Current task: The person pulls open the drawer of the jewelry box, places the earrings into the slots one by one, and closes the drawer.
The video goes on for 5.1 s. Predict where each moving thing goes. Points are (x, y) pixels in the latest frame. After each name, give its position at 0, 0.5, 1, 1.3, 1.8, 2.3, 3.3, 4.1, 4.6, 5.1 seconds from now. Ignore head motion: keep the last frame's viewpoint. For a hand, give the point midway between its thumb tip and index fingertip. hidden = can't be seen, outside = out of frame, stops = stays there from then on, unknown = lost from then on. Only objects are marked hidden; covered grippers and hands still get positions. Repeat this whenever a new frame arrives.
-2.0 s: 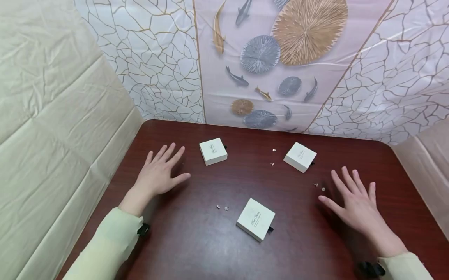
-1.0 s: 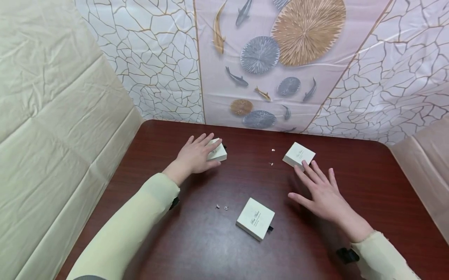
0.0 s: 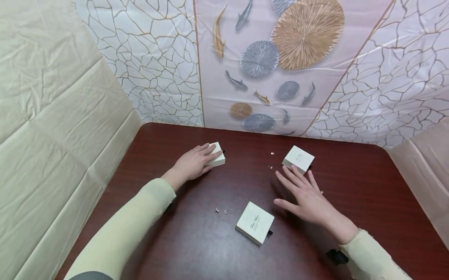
cream jewelry box with sliding drawer: (213, 154) (206, 160) (203, 163) (201, 163) (201, 163) (201, 164) hidden (200, 163) stops
left hand: (221, 160) (212, 166) (210, 170) (218, 168) (216, 167) (212, 168) unknown
right hand: (279, 185) (275, 184) (271, 183) (267, 183) unknown

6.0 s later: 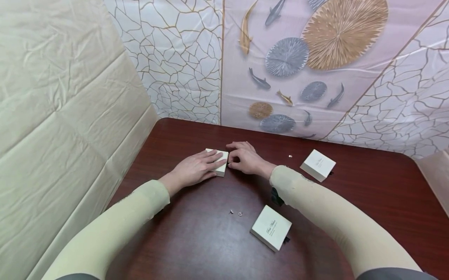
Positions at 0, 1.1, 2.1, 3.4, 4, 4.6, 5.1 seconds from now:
right hand: (236, 165) (245, 168) (254, 169) (255, 178) (246, 196) (238, 208) (236, 210)

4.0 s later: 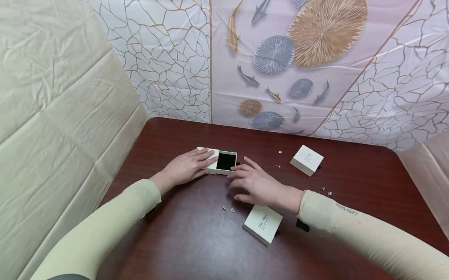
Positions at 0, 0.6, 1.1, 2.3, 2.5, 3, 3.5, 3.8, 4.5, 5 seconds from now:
small stud earring: (224, 208) (224, 208) hidden hidden hidden (224, 195) (229, 170) (230, 164) stops
right hand: (237, 192) (230, 204) (228, 206) (224, 206) (223, 206) (229, 193) (234, 170) (234, 163) (233, 158) (233, 159)

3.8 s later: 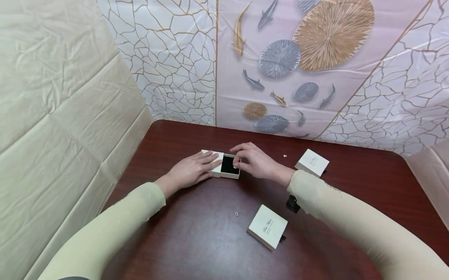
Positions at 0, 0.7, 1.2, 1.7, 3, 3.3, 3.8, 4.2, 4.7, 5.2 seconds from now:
right hand: (239, 166) (238, 161) (237, 161) (237, 162) (239, 162) (240, 165) (241, 182) (240, 198) (240, 209) (242, 210)

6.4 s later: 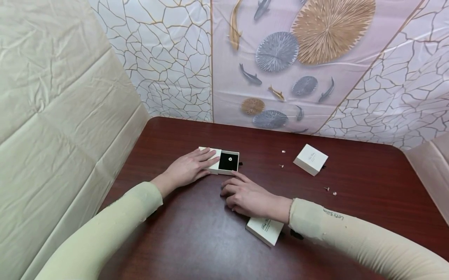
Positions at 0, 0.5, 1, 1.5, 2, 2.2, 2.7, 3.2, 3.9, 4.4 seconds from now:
small stud earring: (232, 209) (233, 194) (233, 175) (231, 166) stops
right hand: (236, 206) (238, 192) (238, 174) (237, 164) stops

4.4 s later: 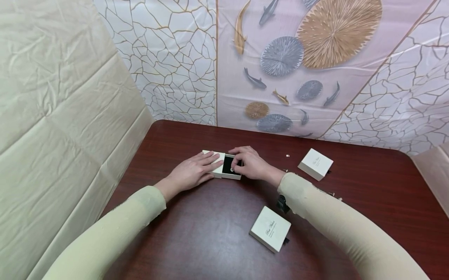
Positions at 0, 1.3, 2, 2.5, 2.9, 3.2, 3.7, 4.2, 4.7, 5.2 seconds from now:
right hand: (238, 168) (238, 166) (237, 167) (237, 167) (236, 167) (239, 166) (248, 164) (252, 165) (250, 169) (247, 169)

